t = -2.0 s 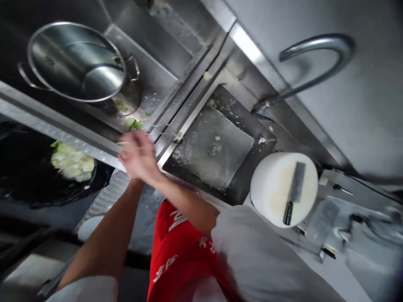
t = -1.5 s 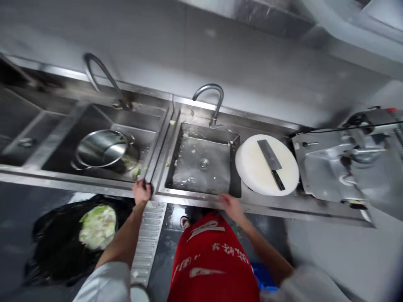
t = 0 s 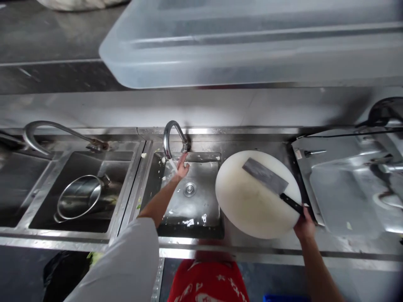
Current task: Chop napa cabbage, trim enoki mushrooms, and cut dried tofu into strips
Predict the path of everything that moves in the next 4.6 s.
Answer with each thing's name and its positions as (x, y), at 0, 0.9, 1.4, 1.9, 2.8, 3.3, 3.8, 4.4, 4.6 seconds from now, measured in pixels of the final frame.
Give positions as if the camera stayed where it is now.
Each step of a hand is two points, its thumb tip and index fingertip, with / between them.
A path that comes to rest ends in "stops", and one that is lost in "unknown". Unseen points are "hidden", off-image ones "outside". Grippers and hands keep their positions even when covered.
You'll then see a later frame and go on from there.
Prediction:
round white cutting board: (258, 195) (231, 182) (228, 183) stops
cleaver with black handle: (269, 179) (269, 179) (241, 175) (259, 174) (233, 167) (228, 165) (230, 171) (194, 188) (211, 185)
curved steel faucet: (173, 127) (187, 136) (184, 131) stops
left hand: (191, 165)/(190, 158) (183, 137)/(197, 144) (182, 165)/(186, 164) (185, 200)/(191, 198) (153, 269)/(159, 261) outside/(151, 291) (143, 296)/(150, 288) (141, 206)/(146, 202) (143, 174)/(147, 172)
right hand: (305, 208)/(300, 205) (248, 216)/(255, 209) (241, 201)/(243, 191) (260, 187)/(263, 193) (239, 181)/(241, 185) (234, 181)/(237, 184) (237, 189)/(242, 193) (207, 203)/(211, 203) (225, 201)/(230, 203)

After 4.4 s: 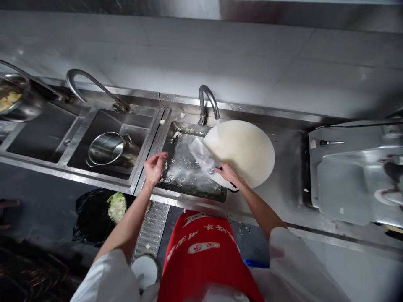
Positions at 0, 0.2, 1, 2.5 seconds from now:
round white cutting board: (239, 154) (239, 154) (239, 154) (251, 158)
cleaver with black handle: (204, 157) (220, 156) (206, 171) (280, 173)
left hand: (163, 155)/(165, 155) (166, 129)/(168, 130) (209, 118)/(207, 119) (214, 158)/(215, 158)
right hand: (215, 169)/(218, 170) (231, 169)/(235, 172) (220, 183)/(223, 182) (278, 185)/(284, 194)

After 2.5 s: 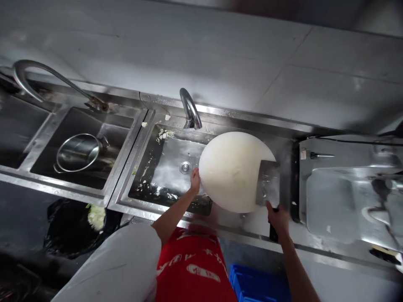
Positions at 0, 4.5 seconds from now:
right hand: (266, 201)/(271, 211) outside

